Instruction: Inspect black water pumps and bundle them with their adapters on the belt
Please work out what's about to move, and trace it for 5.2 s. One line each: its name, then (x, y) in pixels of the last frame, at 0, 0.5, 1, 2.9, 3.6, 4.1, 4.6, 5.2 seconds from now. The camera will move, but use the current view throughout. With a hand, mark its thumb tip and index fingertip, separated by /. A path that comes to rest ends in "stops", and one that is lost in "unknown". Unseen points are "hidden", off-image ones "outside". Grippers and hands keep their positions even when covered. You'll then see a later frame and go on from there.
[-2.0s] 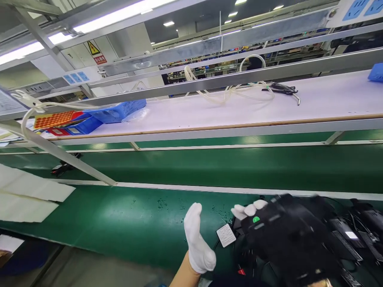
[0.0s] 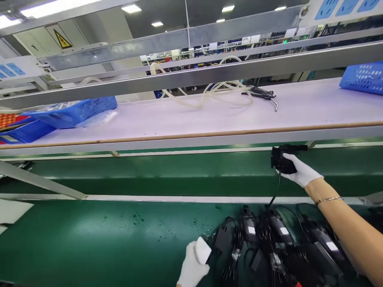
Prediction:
black water pump: (285, 159) (236, 166) (213, 169) stops
white-labelled control box: (203, 250) (225, 192) (235, 188) (211, 166) stops
black power adapter with cable and red plug: (224, 239) (224, 239) (224, 239) (207, 233) (190, 199) (192, 184) (192, 175) (182, 179)
left hand: (207, 264)/(201, 242) (228, 196)/(214, 180) (234, 190)/(225, 179) (202, 249)/(193, 239) (179, 208)/(181, 196) (185, 189)/(182, 181) (164, 179)/(171, 188) (174, 182)/(170, 172)

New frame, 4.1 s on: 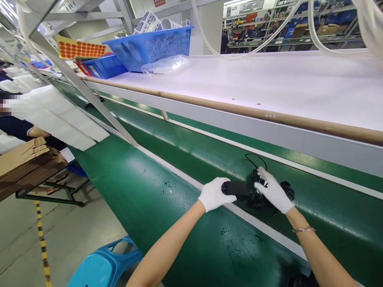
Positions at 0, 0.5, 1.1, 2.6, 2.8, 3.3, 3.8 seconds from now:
black power adapter with cable and red plug: (237, 189) (237, 179) (216, 173) (203, 161) (198, 160) (192, 153) (173, 143)
left hand: (236, 199)/(231, 183) (212, 170)/(214, 183) (222, 180)/(217, 163) (185, 160)/(194, 175) (179, 161)/(188, 175) (167, 156)/(176, 159) (176, 159)/(191, 157)
right hand: (253, 184)/(257, 169) (245, 174)/(241, 174) (228, 171)/(227, 168) (213, 158)/(213, 156) (208, 160)/(208, 155) (208, 153)/(212, 150) unknown

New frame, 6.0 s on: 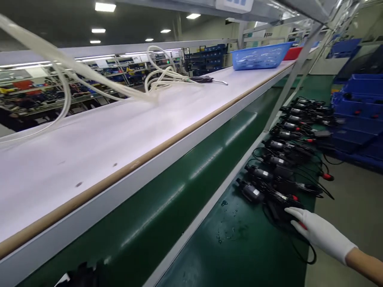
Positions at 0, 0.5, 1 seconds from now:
black water pump: (250, 191) (253, 188) (252, 181)
right hand: (289, 219)/(282, 210) (265, 203)/(261, 192) (255, 188)/(251, 180)

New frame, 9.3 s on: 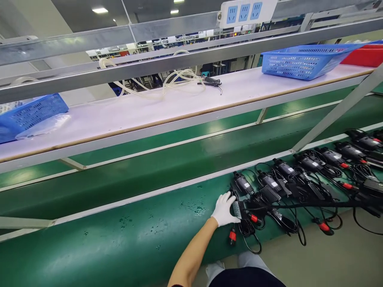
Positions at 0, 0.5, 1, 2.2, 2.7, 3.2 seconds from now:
black water pump: hidden hidden (256, 139) (244, 139) (235, 142) (228, 144)
white-labelled control box: (236, 210) (201, 189) (234, 155) (239, 146) (229, 133) (215, 144)
black power adapter with cable and red plug: (245, 226) (245, 226) (245, 226) (226, 190) (227, 189) (211, 167)
left hand: (242, 225)/(235, 197) (201, 187)/(200, 182) (238, 153)/(226, 152) (225, 191)/(221, 200) (224, 186)/(222, 188) (201, 166)/(201, 167)

